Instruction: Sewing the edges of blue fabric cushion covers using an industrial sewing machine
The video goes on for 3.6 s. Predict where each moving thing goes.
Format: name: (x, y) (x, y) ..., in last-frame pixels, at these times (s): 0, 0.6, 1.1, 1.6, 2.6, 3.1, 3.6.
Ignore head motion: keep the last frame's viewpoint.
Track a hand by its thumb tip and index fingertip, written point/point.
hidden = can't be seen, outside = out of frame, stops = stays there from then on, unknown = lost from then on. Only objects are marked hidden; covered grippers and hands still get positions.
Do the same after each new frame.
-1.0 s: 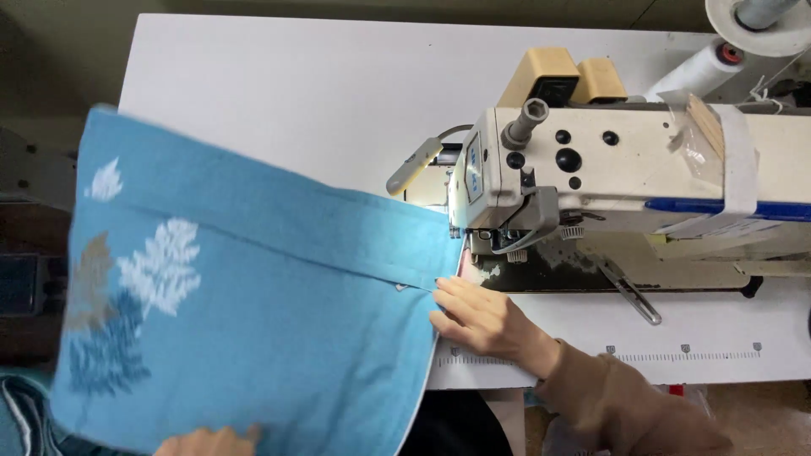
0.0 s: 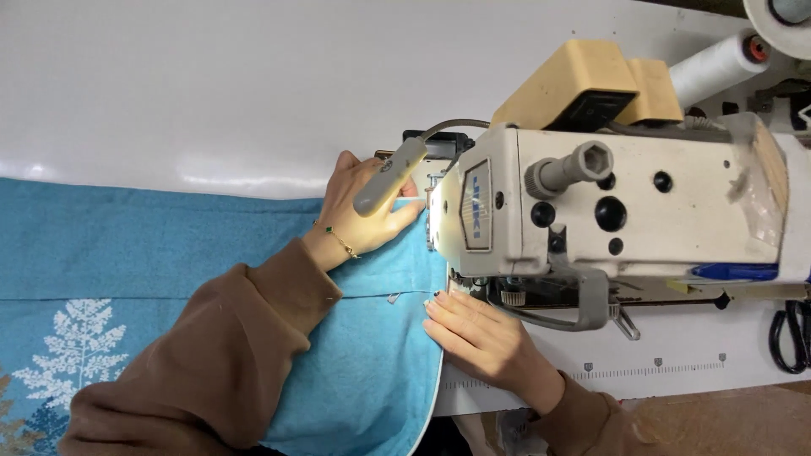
blue cushion cover with tree embroidery: (190, 310) (187, 273) (179, 261) (158, 335) (128, 387) (109, 423) outside
metal thread snips: (623, 320) (623, 320) (623, 320) (612, 298) (418, 295) (577, 298) hidden
left hand: (418, 199)/(403, 205) (425, 170)/(415, 170) (421, 166)/(438, 162) (405, 230)/(421, 222) (389, 260)/(374, 260) (352, 263)/(309, 214) outside
right hand: (434, 331)/(427, 326) (435, 326)/(425, 318) (515, 319)/(519, 316) (637, 331)/(619, 291) (391, 283)/(423, 293) (547, 322)/(581, 314) (693, 341)/(701, 329)

